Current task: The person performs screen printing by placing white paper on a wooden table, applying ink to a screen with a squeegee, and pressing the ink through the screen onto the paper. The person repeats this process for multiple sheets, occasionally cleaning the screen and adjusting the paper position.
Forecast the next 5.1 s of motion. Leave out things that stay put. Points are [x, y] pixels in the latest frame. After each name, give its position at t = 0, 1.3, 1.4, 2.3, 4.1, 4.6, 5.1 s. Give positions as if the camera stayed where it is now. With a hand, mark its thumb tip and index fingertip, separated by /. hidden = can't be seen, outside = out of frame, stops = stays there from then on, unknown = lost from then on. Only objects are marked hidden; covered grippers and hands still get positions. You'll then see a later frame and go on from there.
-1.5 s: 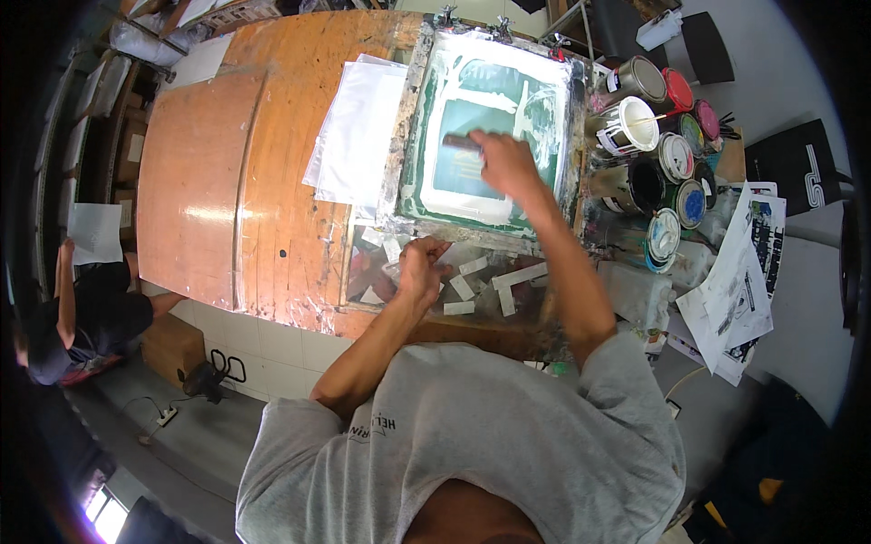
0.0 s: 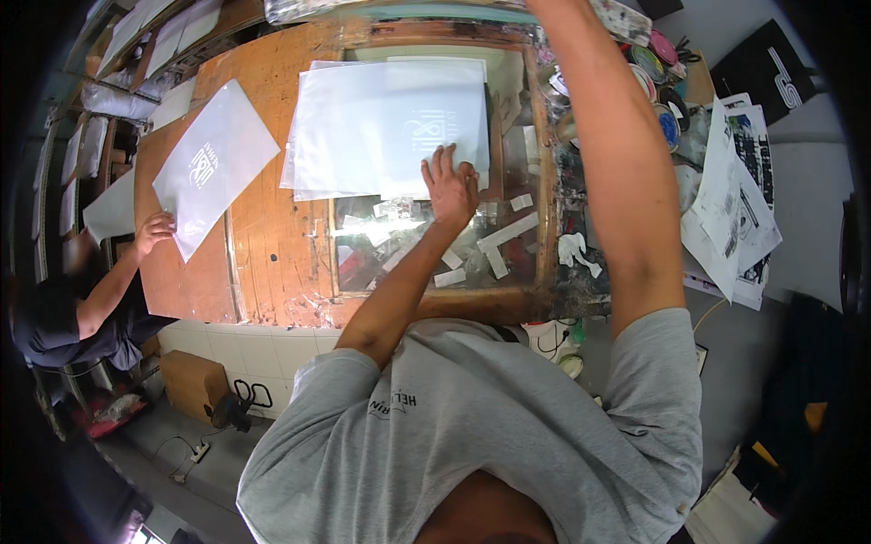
screen printing frame with green mesh: [435, 7] hidden hidden [443, 97] [432, 71] outside [455, 8]
small wooden squeegee: hidden hidden hidden [418, 119] [419, 90] hidden hidden
translucent white sheet with logo: [392, 129] [438, 132] [438, 133] [432, 182] [432, 182] [373, 117] [172, 123]
translucent white sheet with logo: [290, 136] [290, 136] [290, 136] [290, 136] [290, 136] [341, 129] [383, 126]
left hand: [477, 174]/[469, 169] [485, 193]/[480, 164] [487, 195]/[483, 167] [407, 179]/[393, 156] [380, 149]/[383, 149] [265, 148]/[252, 151] [455, 170]/[450, 160]
right hand: outside outside outside [410, 122]/[437, 106] [409, 102]/[445, 86] outside outside

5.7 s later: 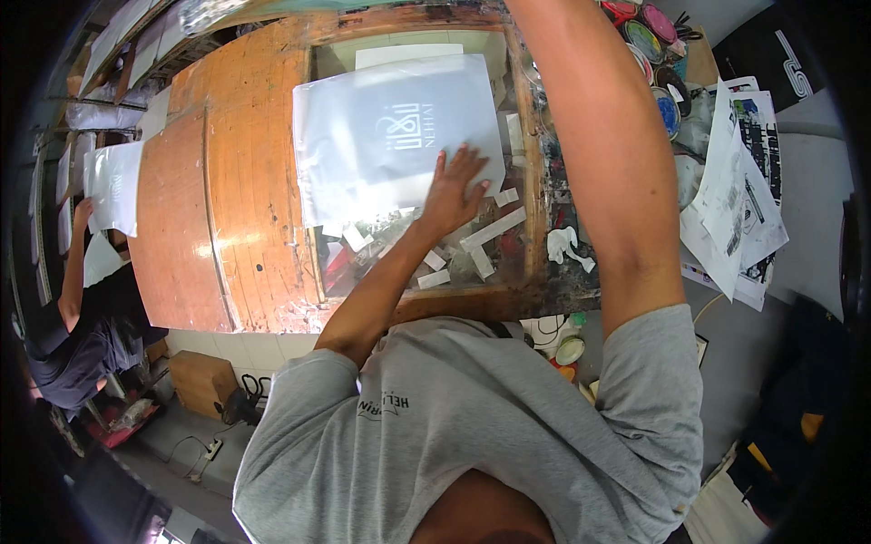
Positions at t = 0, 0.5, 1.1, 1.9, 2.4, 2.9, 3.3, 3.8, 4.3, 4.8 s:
screen printing frame with green mesh: hidden hidden outside [407, 100] [417, 107] [425, 100] [397, 99] [319, 19] outside outside
small wooden squeegee: hidden hidden hidden [379, 131] [404, 189] [396, 73] [394, 169] outside outside outside
translucent white sheet with logo: [397, 139] [410, 139] [413, 131] [322, 138] [322, 138] [322, 138] [322, 138] [413, 127] [217, 148] [177, 183]
left hand: [488, 186]/[489, 164] [482, 188]/[468, 146] [475, 194]/[462, 161] [359, 196]/[364, 170] [388, 213]/[392, 213] [392, 219]/[395, 216] [381, 212]/[382, 204] [334, 154]/[319, 157] [290, 104]/[291, 98] [706, 208]/[696, 212]
right hand: outside outside outside [371, 137]/[398, 112] [422, 201]/[404, 185] [419, 82]/[400, 71] [410, 182]/[410, 164] outside outside outside

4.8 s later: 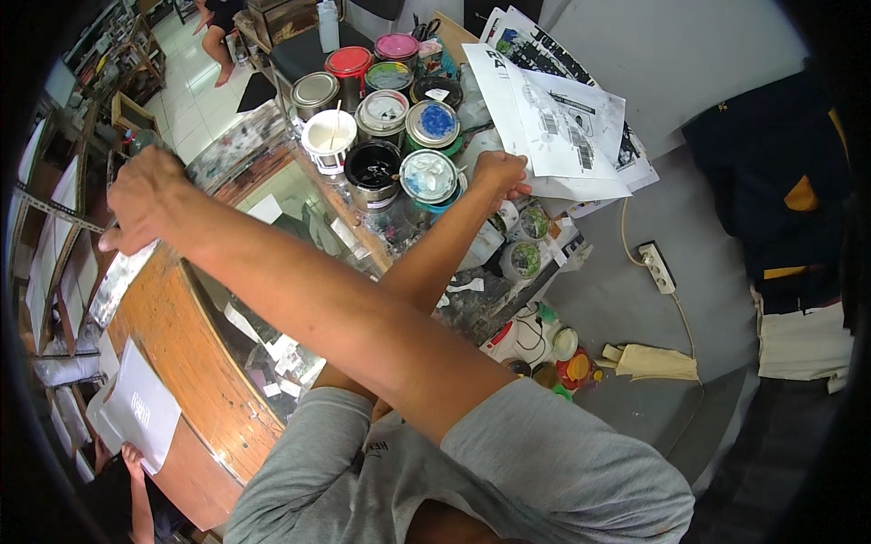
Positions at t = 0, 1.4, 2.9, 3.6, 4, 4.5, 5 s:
screen printing frame with green mesh: [191, 197] [215, 161] [268, 257] [268, 263] stops
small wooden squeegee: [139, 147] [131, 174] [276, 317] [236, 208] [268, 327] [241, 294] [217, 228]
scrap paper with black print: [551, 125] [304, 271] [329, 339] stops
left hand: [526, 156]/[524, 167] [287, 318]/[277, 310] [292, 367]/[289, 370] [291, 388]/[285, 380] stops
right hand: [110, 251]/[136, 211] [120, 214]/[151, 156] [301, 311]/[285, 305] [257, 202]/[240, 204] [300, 316]/[280, 314] [268, 287]/[247, 287] [233, 218]/[220, 214]

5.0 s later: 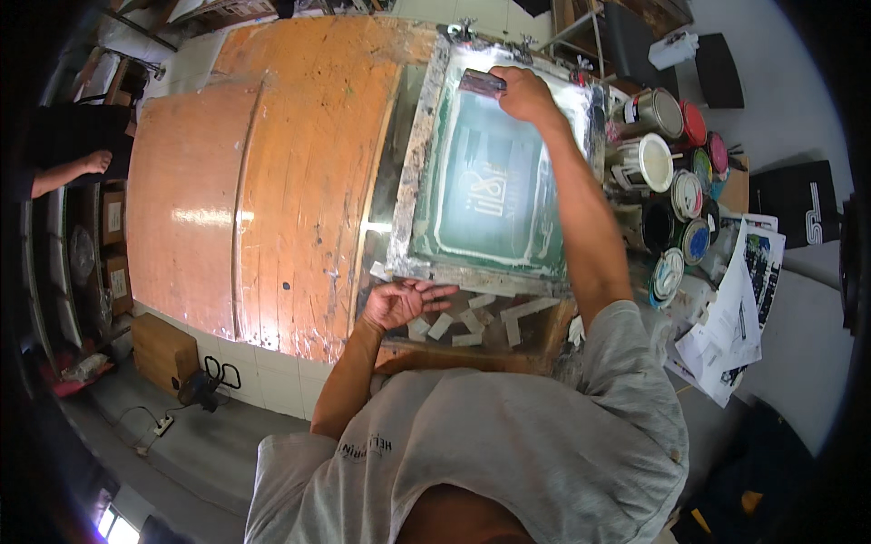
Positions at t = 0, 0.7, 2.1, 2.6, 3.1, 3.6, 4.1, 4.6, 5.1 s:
small wooden squeegee: [483, 84] [490, 194] [511, 59] stops
left hand: [404, 290]/[418, 285] [403, 287]/[416, 279] [394, 279]/[412, 271] [414, 273]/[443, 259] [418, 263]/[438, 253] [416, 265]/[435, 256] [424, 259]/[447, 239] [415, 266]/[439, 253] [417, 262]/[442, 245]
right hand: [504, 95]/[492, 74] [511, 212]/[495, 191] [701, 328]/[706, 324] [671, 260]/[677, 256] [699, 246]/[702, 248] [681, 250]/[686, 246] [540, 221]/[534, 192] [360, 429]/[288, 442] [656, 329]/[690, 342]

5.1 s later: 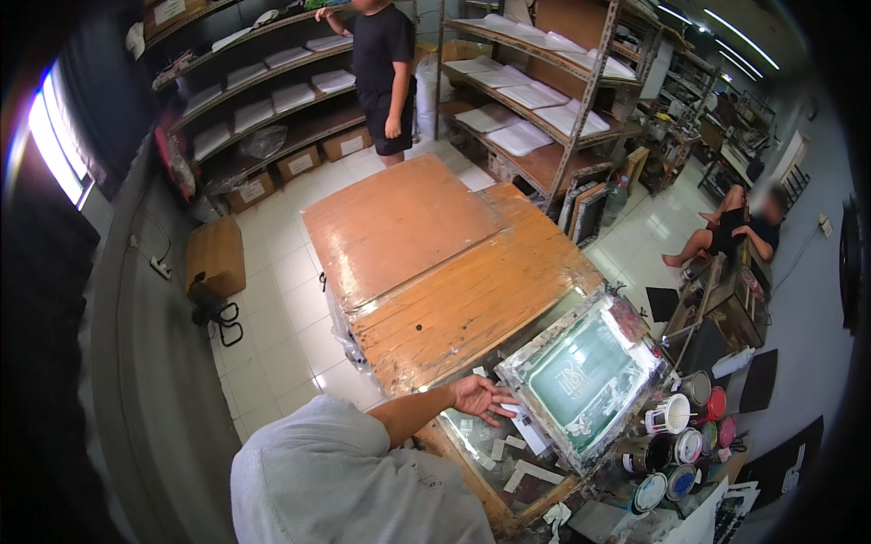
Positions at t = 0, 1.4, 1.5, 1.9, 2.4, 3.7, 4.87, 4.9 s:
translucent plastic solvent jug: [599, 524] [599, 524] [583, 508] [587, 496] [606, 479] [614, 464] [617, 472] [616, 471]
right hand: [621, 529]/outside [577, 499]/[623, 507] [568, 490]/[620, 493] [572, 475]/[611, 470] [589, 464]/[624, 440] [603, 462]/[630, 445] stops

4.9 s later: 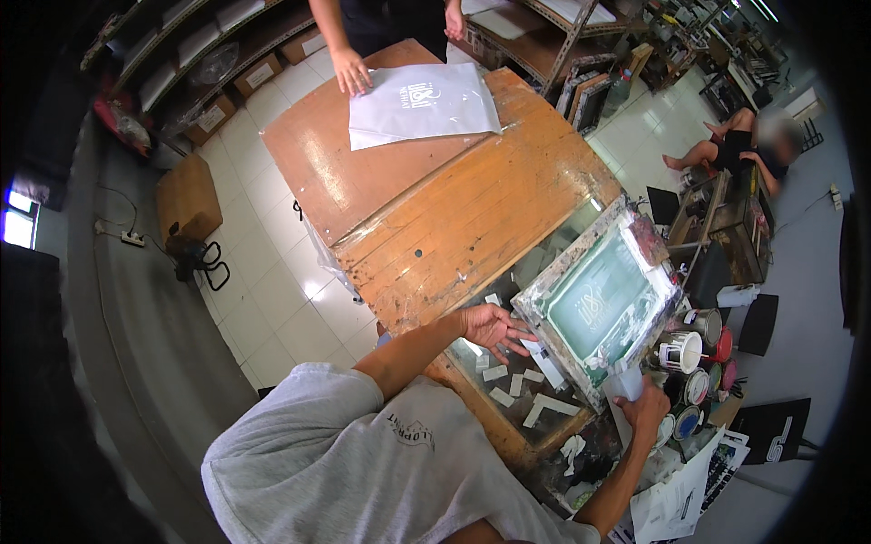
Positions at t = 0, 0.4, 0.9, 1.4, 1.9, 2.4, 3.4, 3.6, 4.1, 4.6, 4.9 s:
translucent plastic solvent jug: [626, 401] [628, 402] [629, 403] [629, 404] [630, 406] [627, 411] [620, 408] [618, 413] [622, 484] [616, 477] [612, 468]
left hand: [513, 323]/[535, 331] [515, 326]/[536, 333] [517, 327]/[538, 334] [518, 331]/[540, 336] [520, 335]/[544, 341] [521, 339]/[546, 345] [507, 322]/[529, 330] [506, 320]/[526, 328] [502, 315]/[519, 319] [503, 313]/[522, 319] [501, 318]/[513, 321]
right hand: [619, 404]/[643, 387] [618, 403]/[644, 387] [622, 404]/[647, 388] [623, 405]/[649, 389] [623, 408]/[651, 388] [621, 412]/[648, 393] [611, 408]/[641, 395] [607, 411]/[638, 396] [613, 484]/[628, 493] [608, 474]/[612, 488] [584, 466]/[599, 489]

